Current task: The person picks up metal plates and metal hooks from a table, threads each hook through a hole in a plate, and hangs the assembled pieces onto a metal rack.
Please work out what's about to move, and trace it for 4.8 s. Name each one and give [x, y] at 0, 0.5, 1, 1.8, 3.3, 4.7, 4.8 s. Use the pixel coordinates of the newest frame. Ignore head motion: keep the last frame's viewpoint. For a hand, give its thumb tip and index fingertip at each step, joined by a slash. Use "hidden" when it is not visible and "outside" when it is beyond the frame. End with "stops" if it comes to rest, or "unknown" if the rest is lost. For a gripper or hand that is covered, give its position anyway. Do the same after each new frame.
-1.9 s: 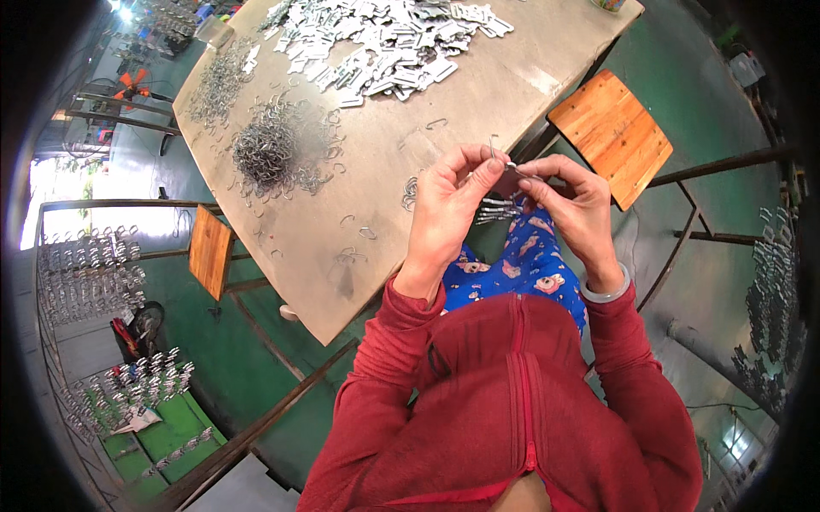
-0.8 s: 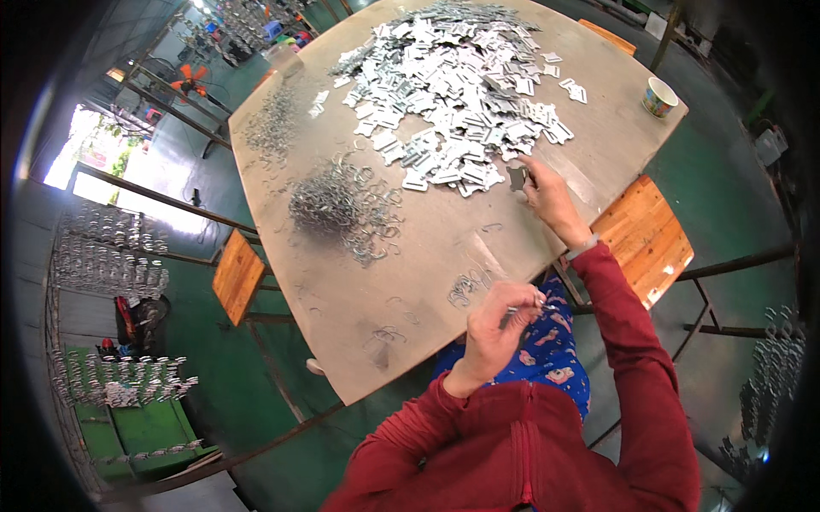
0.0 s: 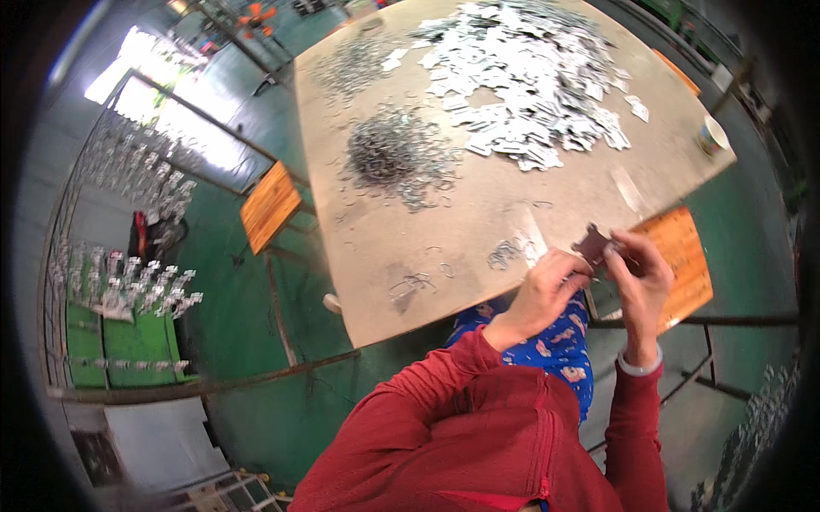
chain of hooked metal plates: [589, 273] [556, 286] [571, 276] [621, 317] hidden hidden hidden
flat metal plate: [591, 244] [584, 261] [581, 254] hidden hidden hidden hidden
left hand: [582, 278]/[585, 270] [433, 186]/[430, 185] [502, 192]/[505, 185] [622, 287]/[635, 279] [565, 276]/[570, 272] [455, 187]/[449, 183] [454, 172]/[448, 167]
right hand: [610, 252]/[614, 235] [602, 269]/[606, 253] [599, 263]/[599, 242] [623, 299]/[639, 286] unknown

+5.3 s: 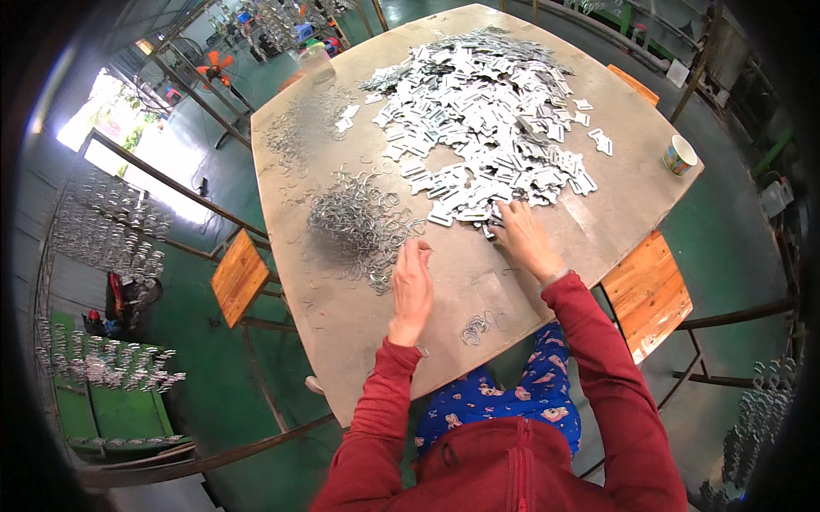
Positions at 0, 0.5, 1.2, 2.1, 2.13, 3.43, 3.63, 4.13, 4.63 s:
flat metal plate: [491, 227] [522, 274] [528, 303] [515, 338] [521, 337] [539, 348] [541, 346] [548, 349] [548, 359]
flat metal plate: hidden hidden hidden hidden hidden [543, 331] [549, 327] [560, 327] [559, 342]
small wire hook: hidden [505, 262] [513, 282] [507, 322] [512, 322] hidden hidden hidden hidden
left hand: [425, 253]/[424, 250] [505, 271]/[506, 268] [515, 297]/[517, 292] [503, 331]/[502, 325] [506, 331]/[506, 325] [530, 348]/[526, 342] [515, 328]/[510, 311] [413, 238]/[408, 234] [553, 331]/[555, 323]
right hand: [499, 224]/[500, 203] [533, 277]/[530, 263] [536, 312]/[532, 297] [523, 225]/[530, 216] [529, 225]/[534, 215] [560, 334]/[561, 332] [566, 332]/[568, 329] [577, 333]/[577, 332] [574, 347]/[575, 338]

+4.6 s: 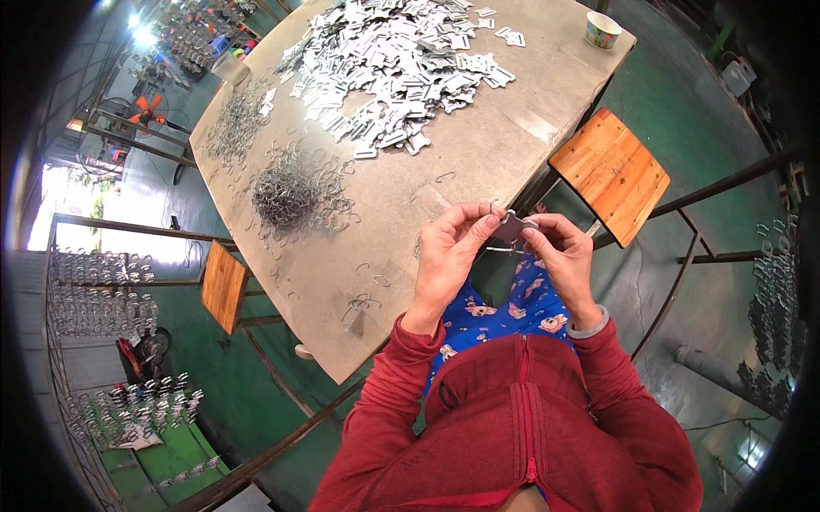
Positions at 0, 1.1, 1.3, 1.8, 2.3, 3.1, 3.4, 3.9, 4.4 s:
flat metal plate: [509, 229] [502, 252] hidden hidden hidden hidden hidden hidden hidden
flat metal plate: hidden [438, 135] [465, 157] [490, 196] [504, 221] [503, 230] [508, 237] [502, 233] [509, 233]
chain of hooked metal plates: hidden [503, 254] [495, 234] [500, 229] [496, 240] [508, 253] [501, 252] [498, 245] [509, 236]
small wire hook: [500, 209] [490, 248] hidden hidden hidden hidden hidden hidden hidden
small wire hook: hidden hidden hidden hidden hidden [440, 179] [495, 224] [491, 224] [498, 227]
left hand: [489, 214]/[492, 207] [484, 256]/[484, 248] [478, 238]/[478, 230] [497, 235]/[496, 231] [345, 167]/[341, 168] [418, 179]/[422, 180] [483, 219]/[486, 214] [478, 217]/[482, 211] [492, 232]/[496, 230]
right hand: [528, 230]/[527, 221] [438, 146]/[439, 107] [473, 158]/[468, 122] [506, 201]/[496, 158] [519, 220]/[521, 209] [521, 231]/[517, 218] [522, 238]/[513, 225] [520, 235]/[513, 222] [525, 228]/[518, 220]

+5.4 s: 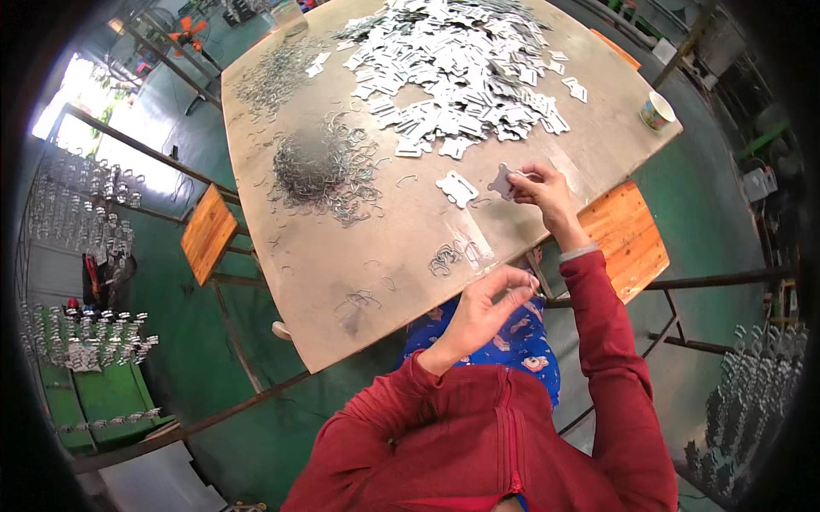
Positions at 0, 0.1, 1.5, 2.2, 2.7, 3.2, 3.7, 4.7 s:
flat metal plate: [505, 182] [516, 190] [542, 274] [532, 288] hidden hidden hidden hidden
flat metal plate: [456, 188] [456, 188] [456, 188] [456, 188] [461, 193] [506, 180] [539, 247] [541, 265]
small wire hook: hidden hidden hidden [531, 259] [531, 286] hidden hidden hidden
left hand: [530, 301]/[533, 296] [535, 293]/[539, 289] [411, 187]/[409, 183] [532, 275]/[534, 267] [526, 298]/[526, 296] [515, 288]/[516, 280] [523, 282]/[523, 277] [516, 290]/[518, 276]
right hand: [512, 174]/[514, 172] [526, 182]/[528, 182] [555, 276]/[556, 270] [547, 293]/[549, 284] [477, 200]/[471, 184] [513, 178]/[506, 171] [556, 245]/[549, 231] [558, 255]/[551, 244]

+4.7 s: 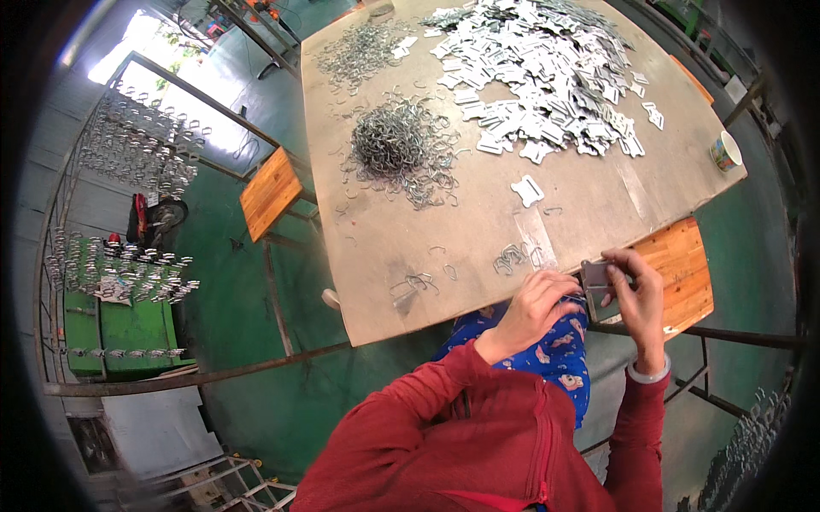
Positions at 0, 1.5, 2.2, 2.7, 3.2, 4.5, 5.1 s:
flat metal plate: [594, 275] [602, 282] [604, 289] [609, 290] [615, 292] [591, 296] hidden
small wire hook: hidden hidden hidden hidden hidden [597, 279] [586, 300]
left hand: [566, 295]/[571, 281] [420, 171]/[420, 168] [362, 235]/[363, 230] [401, 276]/[400, 271] [397, 266]/[396, 257] [590, 281]/[592, 278] [576, 308]/[579, 304]
right hand: [613, 267]/[608, 255] [618, 285]/[620, 277] [626, 292]/[627, 283] [628, 292]/[631, 282] [631, 297]/[634, 287] [604, 301]/[604, 294] [568, 233]/[565, 216]

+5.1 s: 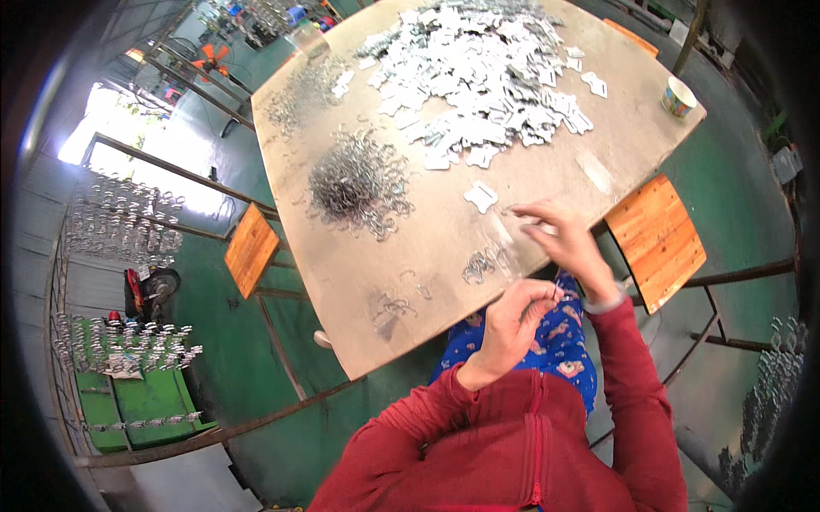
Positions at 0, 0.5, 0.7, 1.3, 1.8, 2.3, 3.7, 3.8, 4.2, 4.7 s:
flat metal plate: [480, 196] [484, 202] [479, 204] [539, 237] [537, 261] [539, 261] hidden hidden hidden hidden
chain of hooked metal plates: [562, 296] [549, 294] [550, 300] [545, 292] [528, 287] [525, 285] [571, 274] [572, 275] [570, 306] [573, 306]
small wire hook: [556, 289] [543, 284] [544, 290] [538, 275] hidden hidden hidden hidden hidden hidden
left hand: [548, 299]/[550, 295] [535, 297]/[540, 290] [536, 300]/[540, 294] [534, 286]/[535, 277] [529, 287]/[527, 271] [382, 238]/[379, 232] [553, 272]/[554, 265] [554, 274]/[554, 267] [554, 302]/[552, 300] [558, 301]/[556, 297]
right hand: [529, 228]/[521, 213] [500, 194]/[486, 179] [494, 207]/[486, 196] [549, 230]/[543, 221] [551, 259]/[548, 247] [553, 257]/[548, 248] [600, 236]/[588, 230] [601, 224]/[590, 217] [581, 121]/[585, 111] [572, 147]/[578, 132]

